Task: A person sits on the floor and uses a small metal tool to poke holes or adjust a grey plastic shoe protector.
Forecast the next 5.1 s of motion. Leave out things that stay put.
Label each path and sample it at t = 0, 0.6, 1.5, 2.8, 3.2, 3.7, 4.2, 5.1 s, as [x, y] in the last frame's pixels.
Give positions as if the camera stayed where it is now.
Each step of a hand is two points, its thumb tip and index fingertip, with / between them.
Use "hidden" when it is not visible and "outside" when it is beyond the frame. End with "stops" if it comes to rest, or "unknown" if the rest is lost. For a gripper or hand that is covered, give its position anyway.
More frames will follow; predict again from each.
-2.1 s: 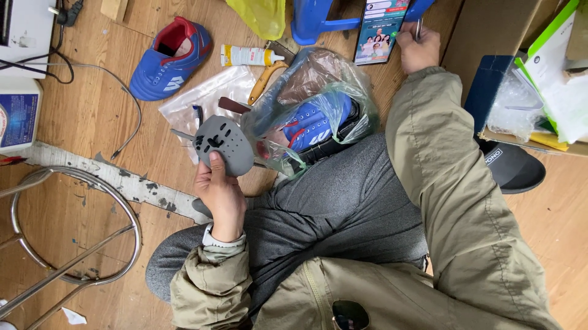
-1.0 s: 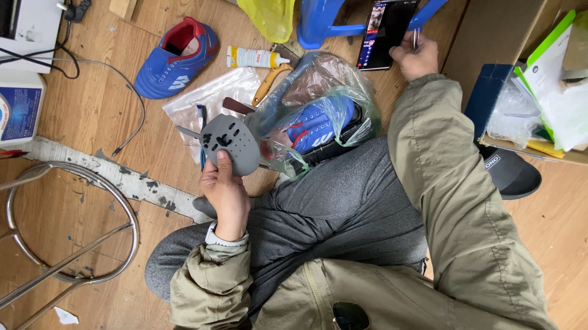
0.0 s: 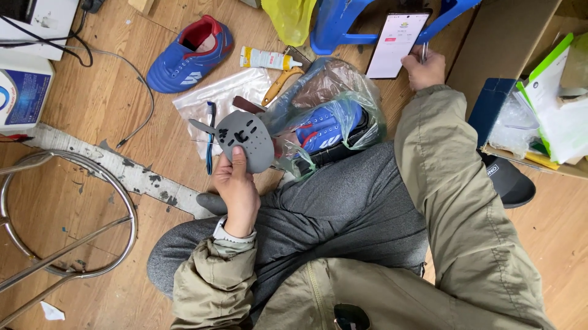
grey perforated shoe protector with black lace: [244, 140] [245, 142] [247, 143] [246, 139] [244, 137] [256, 132] [252, 136] [248, 133]
small metal tweezers: [424, 51] [424, 51] [423, 51] [267, 106] [259, 141] [291, 88] [273, 128] [260, 128]
left hand: [234, 151]/[245, 150] [236, 152]/[246, 146] [237, 152]/[247, 147] [248, 156]/[248, 143] [239, 149]/[241, 136] [243, 160]/[262, 155] [249, 152]/[251, 141] [251, 150]/[259, 149]
right hand: [407, 60]/[405, 54] [413, 57]/[407, 55] [406, 61]/[405, 55] [277, 109]/[257, 91] [262, 139]/[254, 136] [300, 92]/[288, 87] [290, 122]/[274, 119] [273, 130]/[261, 124]

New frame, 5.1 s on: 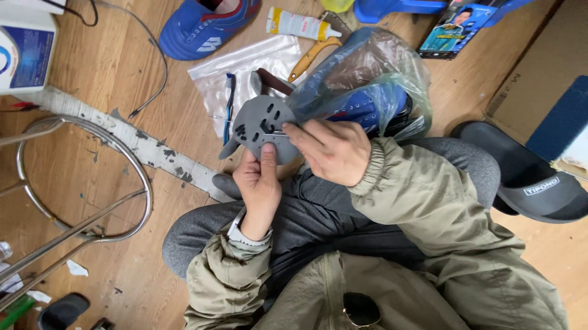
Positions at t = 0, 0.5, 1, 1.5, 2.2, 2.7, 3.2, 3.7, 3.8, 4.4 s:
small metal tweezers: [280, 133] [290, 145] [289, 139] [289, 140] [285, 146] [285, 146] [284, 148] stops
left hand: [267, 147]/[276, 146] [269, 149]/[277, 149] [268, 147]/[277, 152] [272, 148]/[281, 155] [267, 150]/[275, 153] [268, 149]/[277, 154] stops
right hand: [297, 138]/[282, 127] [304, 143]/[305, 153] [310, 138]/[293, 134] [306, 139]/[292, 133] [298, 147]/[294, 157] [303, 144]/[295, 148] [306, 142]/[302, 151] [297, 149]/[299, 154] [299, 153]/[300, 162] [295, 151]/[294, 161]

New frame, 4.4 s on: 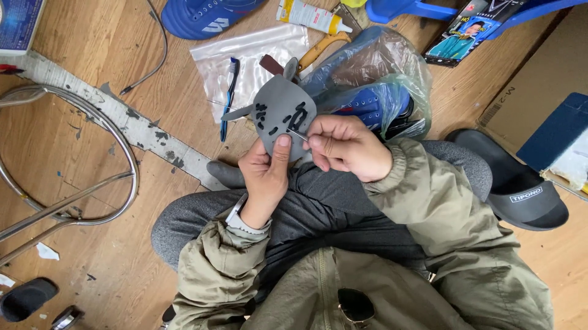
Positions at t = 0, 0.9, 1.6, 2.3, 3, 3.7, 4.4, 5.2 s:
right hand: [313, 137]/[311, 148] [310, 132]/[313, 139] [314, 139]/[314, 152] [312, 134]/[311, 132] [314, 140]/[313, 155] [311, 134]/[313, 135] [308, 140]/[304, 136] [309, 135]/[303, 132]

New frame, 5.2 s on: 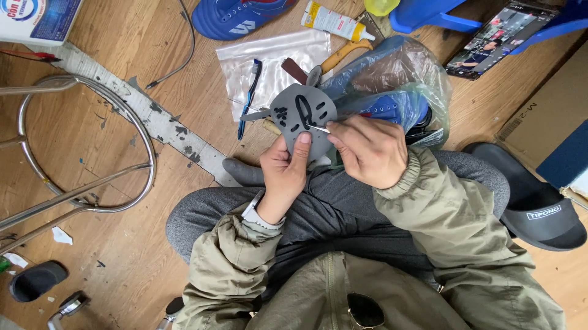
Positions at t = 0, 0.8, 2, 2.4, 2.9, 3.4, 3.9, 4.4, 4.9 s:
grey perforated shoe protector with black lace: [303, 116] [314, 113] [300, 108] [316, 114] [307, 120] [301, 117] [304, 111] stops
small metal tweezers: [322, 129] [330, 131] [334, 121] [348, 114] [373, 104] [323, 128] [321, 123] [326, 120] [326, 120]
left hand: [306, 135]/[313, 145] [318, 142]/[319, 142] [306, 131]/[308, 142] [318, 142]/[319, 147] [312, 134]/[314, 144] [305, 134]/[311, 132] [309, 135]/[314, 135] stops
right hand: [333, 131]/[326, 129] [345, 129]/[332, 129] [342, 121]/[336, 116] [342, 108]/[335, 108] [373, 113]/[374, 102] [329, 131]/[327, 116] [331, 126]/[329, 120] [347, 126]/[332, 112] [345, 123]/[332, 116]

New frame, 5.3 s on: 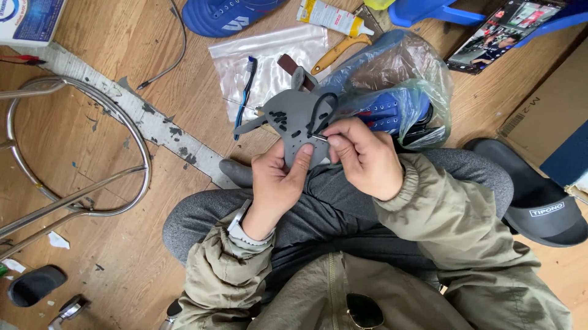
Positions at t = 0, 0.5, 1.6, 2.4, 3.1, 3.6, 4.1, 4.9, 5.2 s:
grey perforated shoe protector with black lace: [297, 122] [298, 124] [296, 122] [294, 138] [309, 163] [321, 167] [301, 134] stops
small metal tweezers: [321, 138] [316, 137] [316, 140] hidden hidden hidden [330, 162] [317, 152] [318, 150]
left hand: [309, 150]/[311, 150] [302, 148]/[307, 150] [303, 149]/[307, 149] [298, 154]/[302, 146] [309, 176]/[311, 164] [322, 180]/[323, 169] [304, 153]/[306, 147] [307, 157]/[311, 155] [310, 158]/[312, 154]
right hand: [329, 137]/[323, 133] [335, 142]/[321, 132] [333, 143]/[321, 134] outside outside outside [344, 166]/[338, 159] [326, 157]/[322, 146] [332, 155]/[326, 151]

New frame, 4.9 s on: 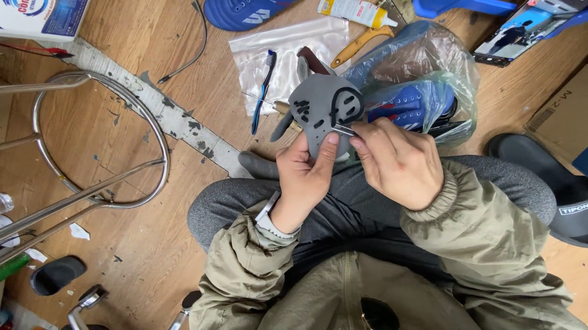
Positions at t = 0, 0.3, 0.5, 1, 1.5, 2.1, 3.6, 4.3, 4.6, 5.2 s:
grey perforated shoe protector with black lace: [325, 110] [326, 112] [335, 111] [334, 115] [334, 114] [333, 114] [334, 119] [332, 124] [331, 122] [328, 119]
small metal tweezers: [345, 131] [346, 129] [349, 139] [352, 138] [351, 138] [350, 139] [348, 143] hidden hidden [350, 140]
left hand: [332, 139]/[336, 137] [336, 139]/[338, 136] [340, 143]/[342, 142] [340, 145]/[342, 146] [339, 143]/[342, 144] [339, 146]/[341, 146] [339, 149]/[343, 145] [334, 149]/[338, 143] stops
right hand: [354, 136]/[350, 125] [360, 134]/[353, 131] [363, 144]/[352, 150] [356, 141]/[358, 133] [360, 144]/[357, 142] [359, 143]/[357, 144] [355, 146]/[356, 145] outside [407, 323]/outside [352, 146]/[354, 139]

